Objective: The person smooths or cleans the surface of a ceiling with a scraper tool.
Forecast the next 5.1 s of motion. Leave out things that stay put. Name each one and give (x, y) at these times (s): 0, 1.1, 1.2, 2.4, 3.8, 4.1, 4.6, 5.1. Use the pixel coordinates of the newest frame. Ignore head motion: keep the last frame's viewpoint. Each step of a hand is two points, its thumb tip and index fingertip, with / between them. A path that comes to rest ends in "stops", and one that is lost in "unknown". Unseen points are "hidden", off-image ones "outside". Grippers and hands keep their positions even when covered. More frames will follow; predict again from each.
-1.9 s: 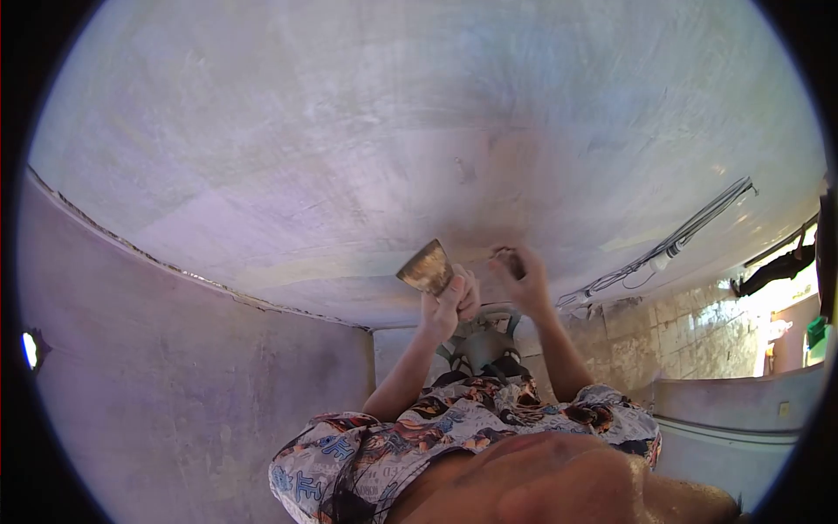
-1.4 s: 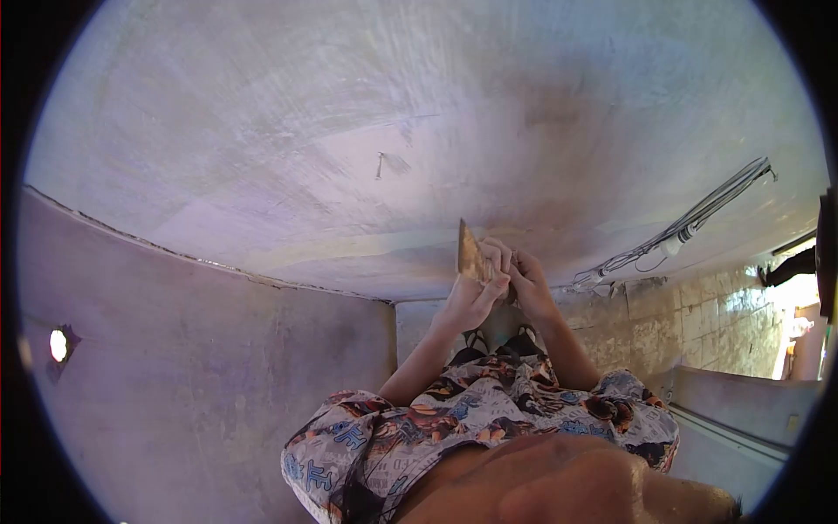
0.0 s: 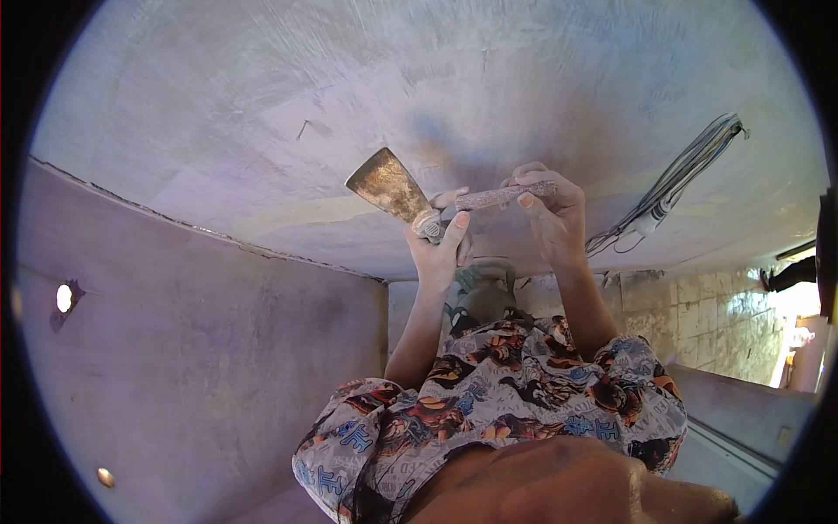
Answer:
rusty metal scraper: (409, 206) (410, 200) (409, 199) (417, 207) (416, 128) (420, 130) (399, 128) (394, 201)
folded piece of sandpaper: (498, 196) (493, 194) (491, 193) (473, 206) outside outside (496, 35) (479, 186)
left hand: (460, 212)/(461, 194) (468, 197)/(454, 175) (469, 197)/(454, 176) (467, 207)/(464, 198) (445, 131)/(465, 107) (443, 131)/(465, 107) (419, 134)/(442, 106) (404, 212)/(423, 206)
right hand: (519, 197)/(514, 181) (508, 208)/(498, 180) (505, 209)/(496, 182) (476, 214)/(472, 193) outside outside (510, 47)/(502, 30) (477, 194)/(472, 182)

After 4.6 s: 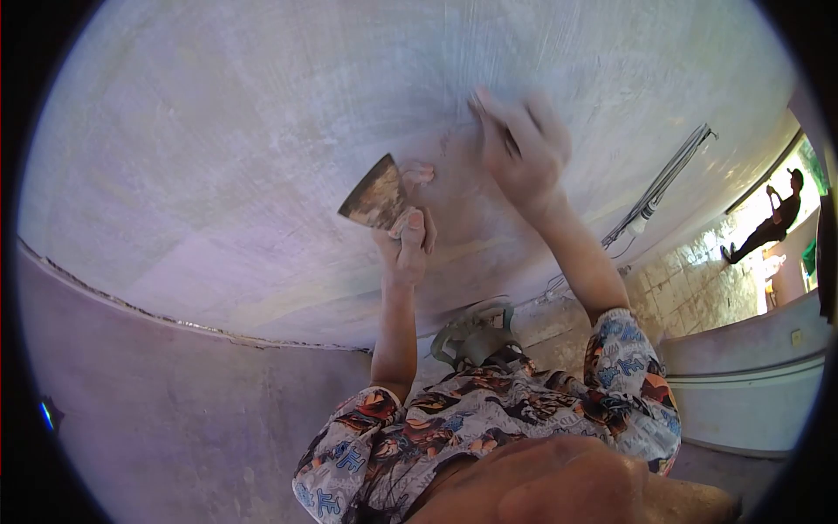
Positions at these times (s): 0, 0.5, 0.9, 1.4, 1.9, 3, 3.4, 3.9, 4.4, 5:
rusty metal scraper: (389, 208) (386, 279) (419, 280) (432, 277) (448, 310) (411, 290) (393, 306) (396, 308) (420, 303) (423, 301)
folded piece of sandpaper: (475, 100) (466, 248) (438, 257) (447, 263) (458, 289) (471, 277) (452, 273) (457, 260) (454, 263) (465, 252)
left hand: (413, 213)/(425, 178) (400, 289)/(416, 278) (442, 286)/(436, 260) (456, 287)/(457, 285) (475, 309)/(472, 306) (444, 290)/(443, 277) (447, 300)/(432, 282) (446, 289)/(435, 287) (462, 281)/(441, 269) (457, 278)/(450, 270)
right hand: (489, 109)/(482, 94) (465, 256)/(458, 245) (445, 262)/(441, 252) (464, 316)/(461, 276) (481, 328)/(465, 291) (488, 261)/(472, 250) (484, 244)/(465, 240) (474, 265)/(458, 247) (462, 272)/(458, 262) (470, 262)/(460, 253)

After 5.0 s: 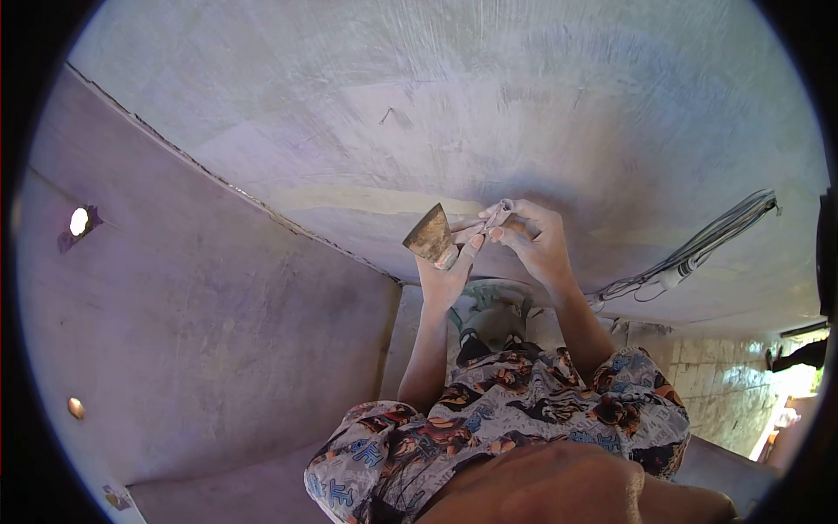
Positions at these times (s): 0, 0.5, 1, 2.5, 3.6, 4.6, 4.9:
rusty metal scraper: (437, 245) (434, 236) (466, 247) (404, 202) (394, 190) (368, 183) (365, 186)
folded piece of sandpaper: (495, 217) (490, 216) (503, 214) (434, 114) (452, 136) (421, 140) (426, 148)
left hand: (477, 239)/(475, 229) (471, 228)/(471, 225) (491, 235)/(485, 218) (414, 194)/(448, 180) (408, 182)/(437, 191) (378, 180)/(410, 190) (376, 178)/(405, 193)
right hand: (494, 228)/(489, 216) (491, 226)/(490, 220) (504, 221)/(501, 214) (455, 124)/(441, 115) (481, 157)/(459, 141) (444, 163)/(433, 158) (443, 167)/(436, 162)

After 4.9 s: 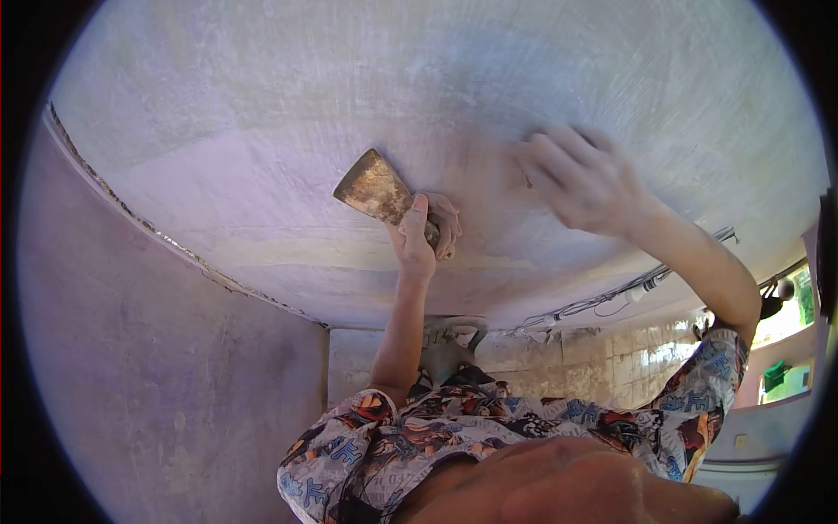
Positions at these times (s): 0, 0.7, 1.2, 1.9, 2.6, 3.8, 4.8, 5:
rusty metal scraper: (395, 206) (388, 205) (394, 213) (381, 216) (375, 208) (368, 207) stops
folded piece of sandpaper: (521, 152) (480, 135) (517, 151) (522, 161) (498, 154) (545, 164) (538, 157) (486, 145)
left hand: (415, 194)/(449, 211) (407, 196)/(441, 212) (410, 203)/(442, 218) (401, 207)/(434, 221) (398, 200)/(437, 214) (383, 198)/(422, 211) (385, 196)/(421, 210) (391, 193)/(427, 206)
right hand: (541, 173)/(540, 167) (505, 158)/(506, 154) (540, 175)/(538, 166) (528, 181)/(529, 169) (520, 178)/(506, 154) (565, 187)/(559, 171) (557, 172)/(558, 165) (507, 168)/(498, 152)

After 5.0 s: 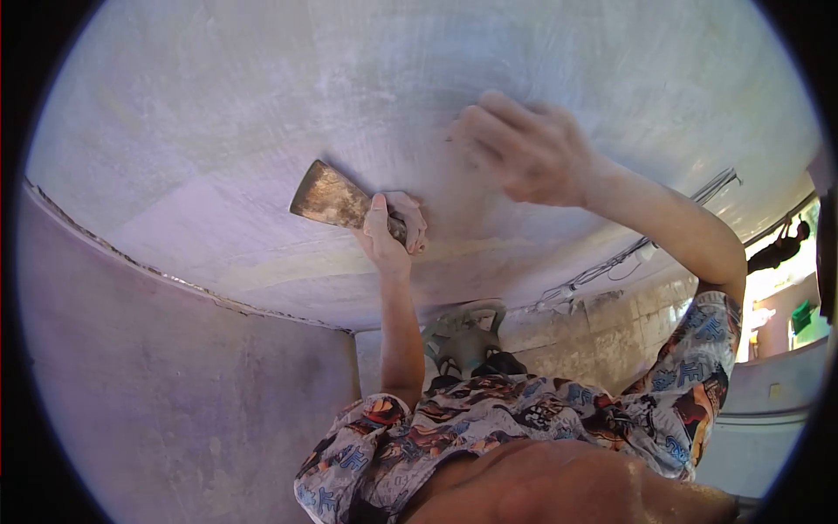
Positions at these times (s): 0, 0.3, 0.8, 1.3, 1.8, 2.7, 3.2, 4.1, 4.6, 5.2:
rusty metal scraper: (354, 208) (355, 239) (437, 289) (441, 292) (430, 284) (512, 208) (509, 165) (499, 162) (477, 158) (480, 162)
folded piece of sandpaper: (456, 131) (666, 149) (490, 253) (471, 271) (450, 269) (531, 239) (533, 159) (513, 153) (501, 149) (502, 156)
left hand: (373, 195)/(412, 200) (380, 228)/(397, 254) (460, 287)/(463, 278) (458, 295)/(469, 295) (455, 296)/(458, 293) (511, 246)/(526, 227) (535, 216)/(546, 213) (522, 212)/(521, 209) (514, 210)/(509, 206) (519, 215)/(516, 214)
right hand: (481, 150)/(468, 136) (669, 153)/(671, 143) (491, 263)/(484, 258) (477, 286)/(474, 261) (458, 332)/(439, 310) (523, 264)/(508, 259) (526, 240)/(513, 246) (499, 244)/(495, 248) (487, 241)/(486, 242) (502, 241)/(496, 246)

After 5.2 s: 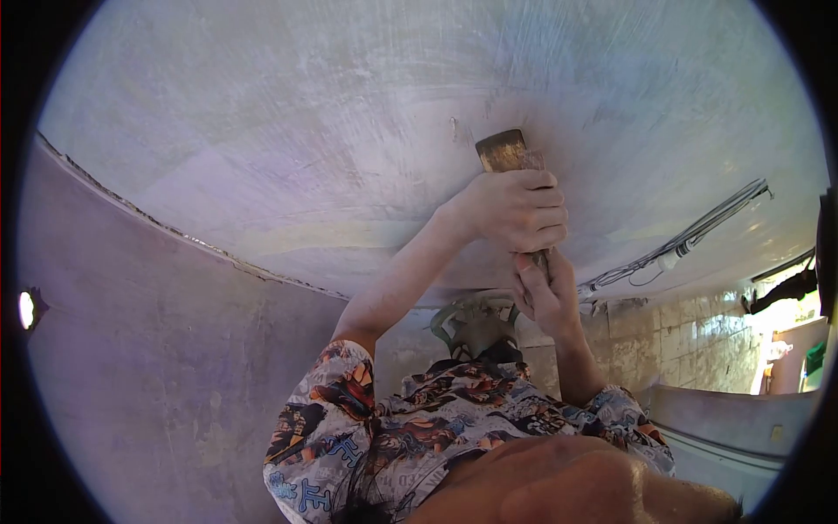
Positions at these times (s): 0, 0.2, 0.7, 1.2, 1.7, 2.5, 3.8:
rusty metal scraper: (509, 166) (517, 149) (518, 132) (513, 134) (515, 130) (509, 114) (501, 123)
folded piece of sandpaper: (534, 162) (544, 142) (550, 126) (543, 127) (545, 124) (537, 106) (528, 116)
left hand: (544, 229)/(540, 228) (552, 222)/(550, 218) (555, 211)/(555, 206) (552, 210)/(551, 204) (556, 204)/(551, 199) (551, 195)/(548, 189) (539, 195)/(536, 192)
right hand: (522, 255)/(515, 258) (545, 247)/(515, 251) (544, 236)/(513, 232) (538, 235)/(510, 234) (536, 232)/(510, 231) (539, 222)/(508, 222) (505, 228)/(502, 227)

